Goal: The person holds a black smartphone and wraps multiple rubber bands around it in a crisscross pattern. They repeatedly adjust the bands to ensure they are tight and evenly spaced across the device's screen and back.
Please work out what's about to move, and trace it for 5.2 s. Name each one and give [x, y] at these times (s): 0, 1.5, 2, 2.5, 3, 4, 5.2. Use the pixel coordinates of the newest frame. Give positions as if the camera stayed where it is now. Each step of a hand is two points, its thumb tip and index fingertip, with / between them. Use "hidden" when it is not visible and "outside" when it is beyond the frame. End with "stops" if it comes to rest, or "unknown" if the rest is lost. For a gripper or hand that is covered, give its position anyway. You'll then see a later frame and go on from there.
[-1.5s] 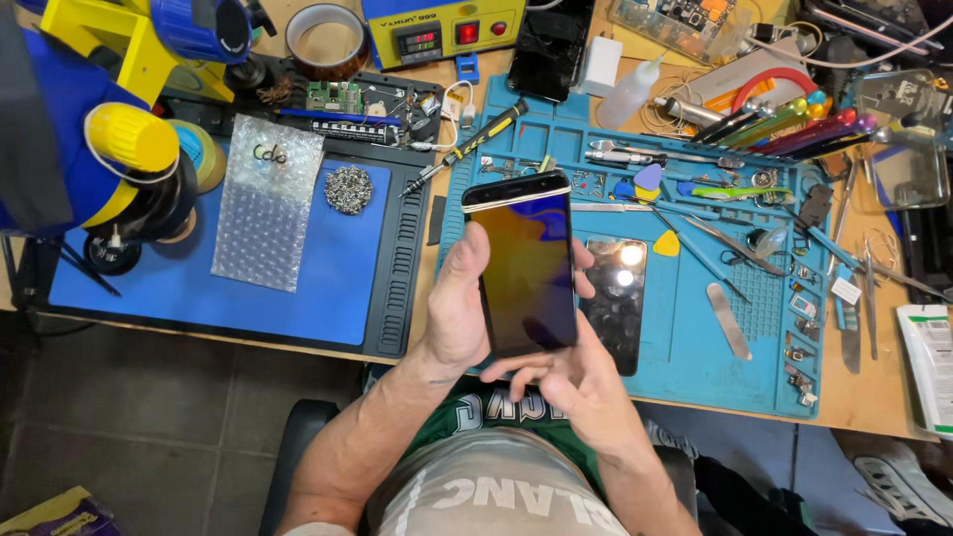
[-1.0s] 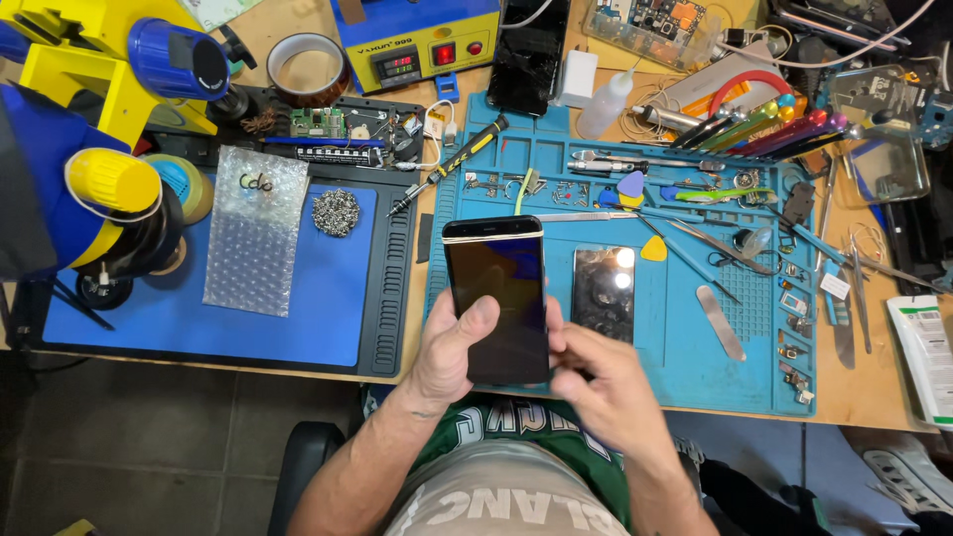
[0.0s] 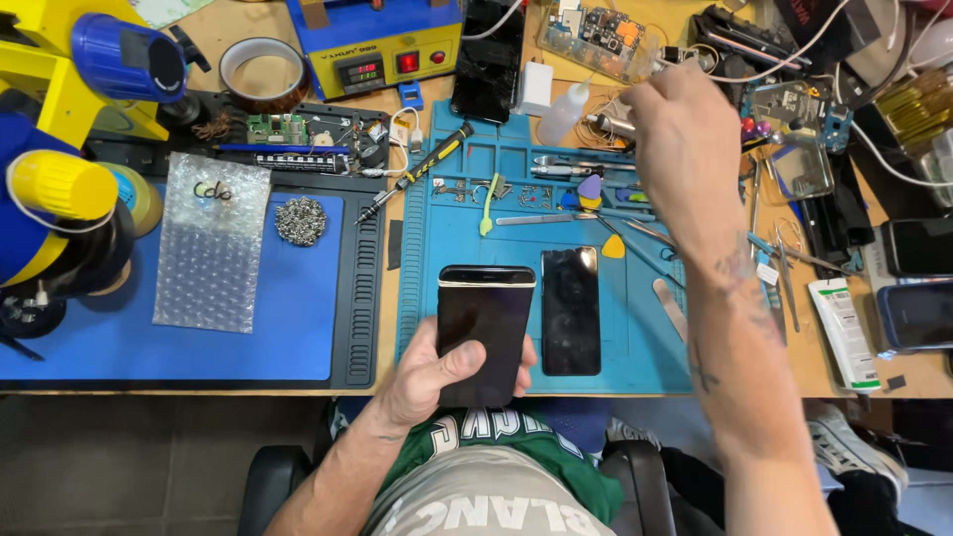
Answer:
black smartphone: [482, 337] [484, 337] [535, 396] [553, 453] [545, 402] [551, 399] [553, 414]
beige rubber band: hidden [604, 292] [591, 337] [583, 427] [556, 409] [582, 383] [575, 368]
left hand: [485, 356]/[526, 354] [494, 356]/[529, 347] [539, 450]/[569, 417] [551, 482]/[563, 454] [537, 438]/[551, 409] [512, 392]/[543, 396] [560, 422]/[588, 401]
right hand: [639, 114]/[637, 99] [611, 304]/[591, 264] [606, 462]/[590, 231] [599, 519]/[536, 442] [588, 487]/[572, 499] [592, 376]/[575, 314] [618, 405]/[611, 394]

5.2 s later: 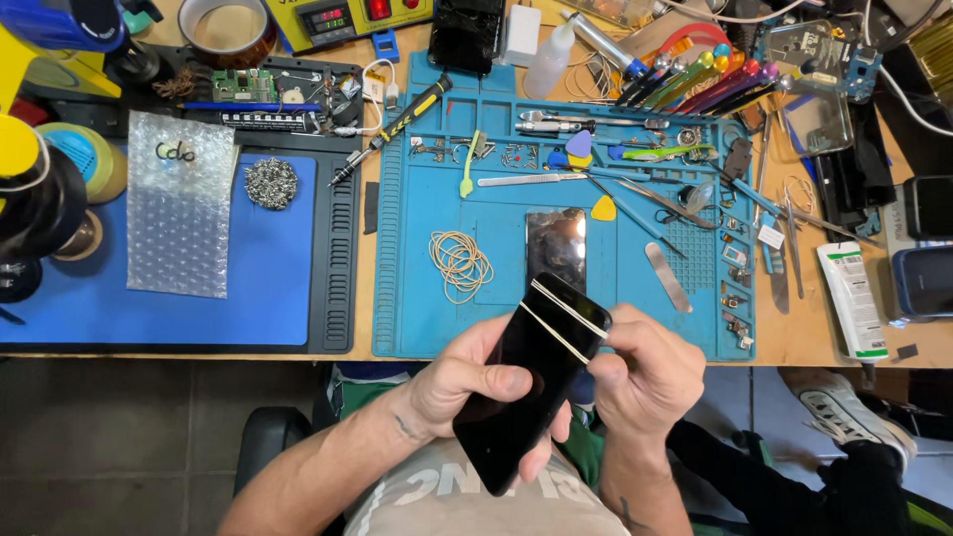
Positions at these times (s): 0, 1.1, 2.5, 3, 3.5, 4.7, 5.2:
black smartphone: [530, 381] [538, 344] [523, 362] [516, 341] [455, 305] [476, 317] [462, 305]
beige rubber band: [555, 335] [565, 328] [542, 352] [534, 321] [447, 258] [435, 363] [445, 362]
left hand: [534, 389]/[569, 369] [550, 376]/[547, 350] [485, 392]/[506, 379] [510, 374]/[523, 351] [459, 322]/[471, 273] [449, 340]/[468, 320] [448, 337]/[461, 300]
right hand: [597, 373]/[595, 362] [617, 309]/[572, 288] [535, 359]/[549, 361] [600, 343]/[596, 292] [528, 336]/[498, 295] [605, 91]/[621, 102] [612, 174]/[637, 153]

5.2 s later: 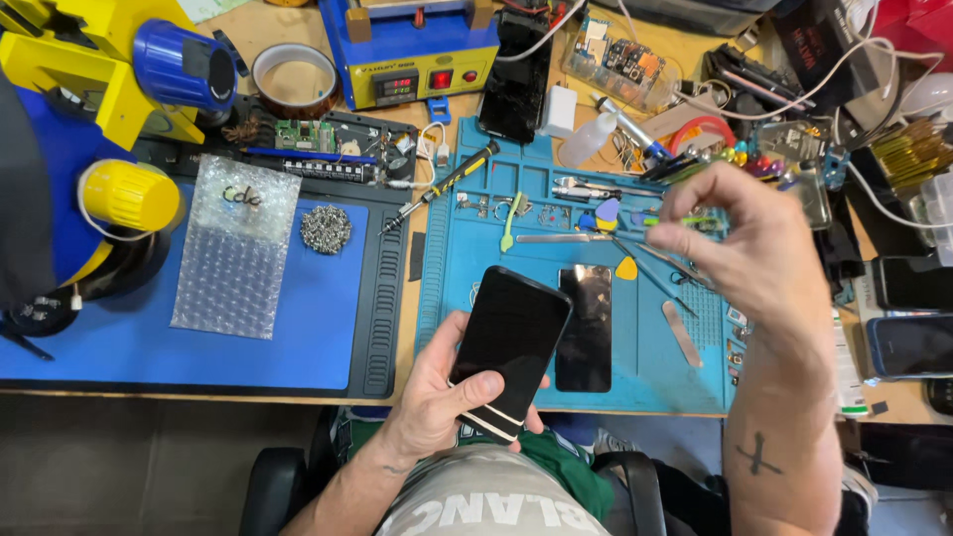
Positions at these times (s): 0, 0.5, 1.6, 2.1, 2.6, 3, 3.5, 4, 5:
black smartphone: [508, 353] [526, 361] [497, 354] [556, 326] [553, 333] [544, 384] [539, 376] [540, 350] [556, 340]
beige rubber band: [491, 408] [515, 417] [504, 410] [514, 419] [525, 429] [533, 436] [519, 426] hidden hidden
beige rubber band: [655, 238] [605, 342] [598, 377] [598, 367] [571, 358] [560, 386] [576, 390] [580, 357] [547, 330]
left hand: [500, 384]/[501, 347] [519, 393]/[527, 349] [509, 377]/[511, 329] [533, 351]/[580, 305] [566, 374]/[581, 361] [552, 423]/[576, 404] [545, 407]/[560, 374] [549, 383]/[557, 355] [563, 357]/[576, 330]
right hand: [650, 242]/[673, 226] [628, 353]/[624, 328] [692, 469]/[745, 334] [561, 423]/[573, 384] [601, 440]/[612, 395] [658, 396]/[655, 380] [659, 475]/[647, 450] [685, 408]/[663, 326] [635, 315]/[605, 294]

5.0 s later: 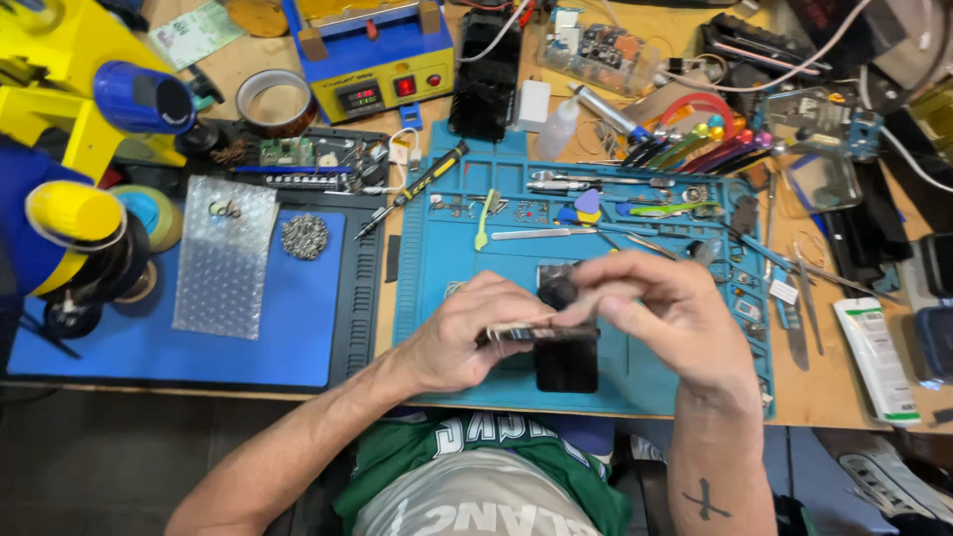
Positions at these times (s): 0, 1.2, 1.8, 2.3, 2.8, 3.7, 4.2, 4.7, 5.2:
black smartphone: [527, 337] [500, 371] [521, 372] [517, 360] [508, 356] [512, 356] [519, 355] [512, 346] [357, 358]
beige rubber band: [518, 326] [497, 364] [511, 365] hidden hidden hidden hidden hidden [384, 381]
left hand: [537, 354]/[550, 326] [454, 385]/[480, 365] [464, 393]/[485, 371] [473, 367]/[486, 355] [456, 375]/[476, 350] [436, 385]/[464, 353] [458, 371]/[468, 362] [490, 372]/[490, 357] [371, 370]/[380, 335]
right hand: [604, 308]/[578, 288] [521, 378]/[527, 365] [537, 380]/[537, 362] [537, 371]/[535, 349] [527, 370]/[532, 364] [548, 364]/[546, 360] [528, 364]/[530, 365] [528, 364]/[530, 362] [475, 357]/[485, 341]

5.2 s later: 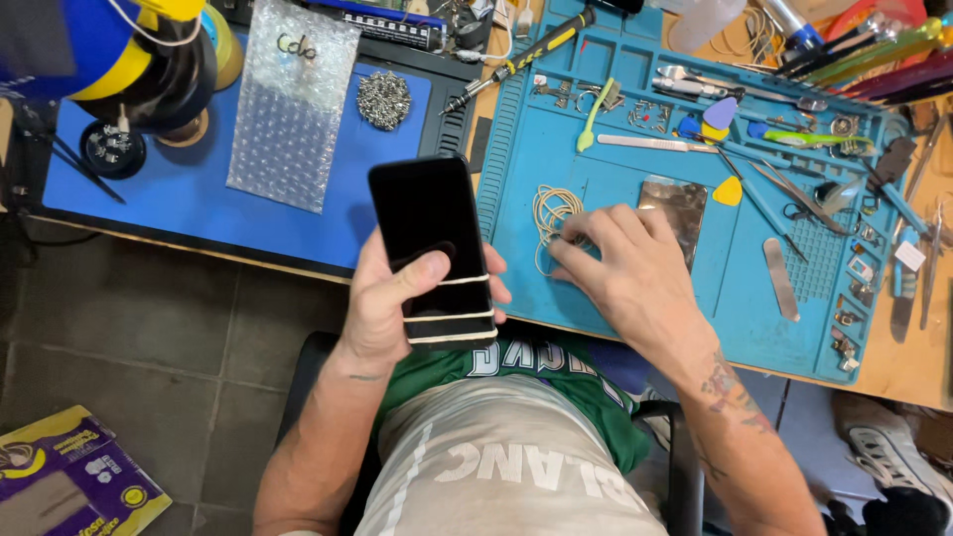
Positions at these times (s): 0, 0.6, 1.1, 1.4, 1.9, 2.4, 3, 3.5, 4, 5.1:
black smartphone: [433, 250] [500, 285] [555, 354] [558, 321] [568, 327] [628, 238] [564, 261] [571, 251] stops
beige rubber band: [448, 316] [497, 345] [509, 398] [520, 368] [524, 363] hidden hidden hidden hidden [545, 275]
beige rubber band: [462, 280] [519, 319] [539, 393] [547, 351] [554, 354] hidden hidden hidden hidden [552, 266]
beige rubber band: [552, 256] [629, 251] [645, 312] [577, 353] [608, 343] [712, 252] [597, 259] hidden hidden [559, 255]
left hand: [452, 265]/[458, 229] [522, 317]/[544, 290] [579, 376]/[582, 377] [584, 330]/[592, 327] [601, 345]/[590, 341] [669, 259]/[730, 251] [576, 296]/[579, 249] [525, 254]/[548, 241] [518, 252]/[537, 243] [513, 251]/[533, 252]
right hand: [548, 271]/[560, 255] [644, 262]/[624, 256] [660, 435]/[653, 209] [623, 436]/[605, 466] [612, 462]/[563, 434] [687, 295]/[834, 202] [619, 286]/[608, 250] [619, 259]/[610, 255] [612, 258]/[605, 256] [600, 276]/[592, 272]

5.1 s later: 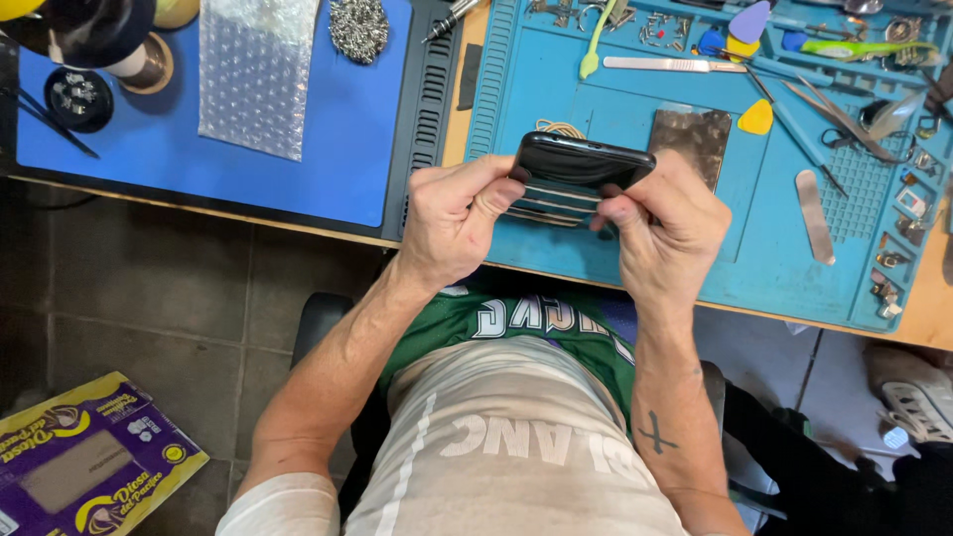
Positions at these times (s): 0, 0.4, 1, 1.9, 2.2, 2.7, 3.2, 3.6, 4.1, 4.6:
black smartphone: [573, 177] [568, 182] [423, 165] [483, 195] [489, 193] [539, 216] [558, 199] [569, 253] [589, 299] [551, 260]
beige rubber band: [548, 213] [510, 223] [438, 241] [480, 255] [481, 252] [521, 272] [545, 263] [549, 311] [532, 334] [514, 313]
beige rubber band: [555, 203] [517, 203] [446, 205] [486, 226] [490, 224] [532, 246] [556, 234] [566, 288] [566, 328] [545, 299]
beige rubber band: [563, 191] [517, 183] [429, 169] [493, 198] [496, 196] [552, 222] [574, 208] [584, 268] [599, 324] [567, 279]
beige rubber band: hidden hidden hidden hidden [591, 160] [670, 182] [712, 181] [713, 226] [715, 241] [602, 290]
pair of beige rubber bands: hidden hidden [564, 154] [630, 115] [620, 101] stops
left hand: [511, 188]/[535, 189] [505, 195]/[526, 197] [427, 189]/[441, 131] [487, 191]/[508, 161] [493, 189]/[518, 157] [555, 210]/[590, 191] [575, 191]/[610, 194] [578, 253]/[615, 262] [607, 327]/[603, 336] [573, 277]/[600, 251]
right hand: [607, 209]/[600, 208] [588, 217]/[588, 213] [575, 182]/[575, 169] [666, 104]/[654, 107] [614, 157]/[610, 165] [697, 192]/[678, 185] [717, 211]/[715, 182] [828, 272]/[719, 95] [729, 379]/[825, 98] [653, 385]/[663, 328]

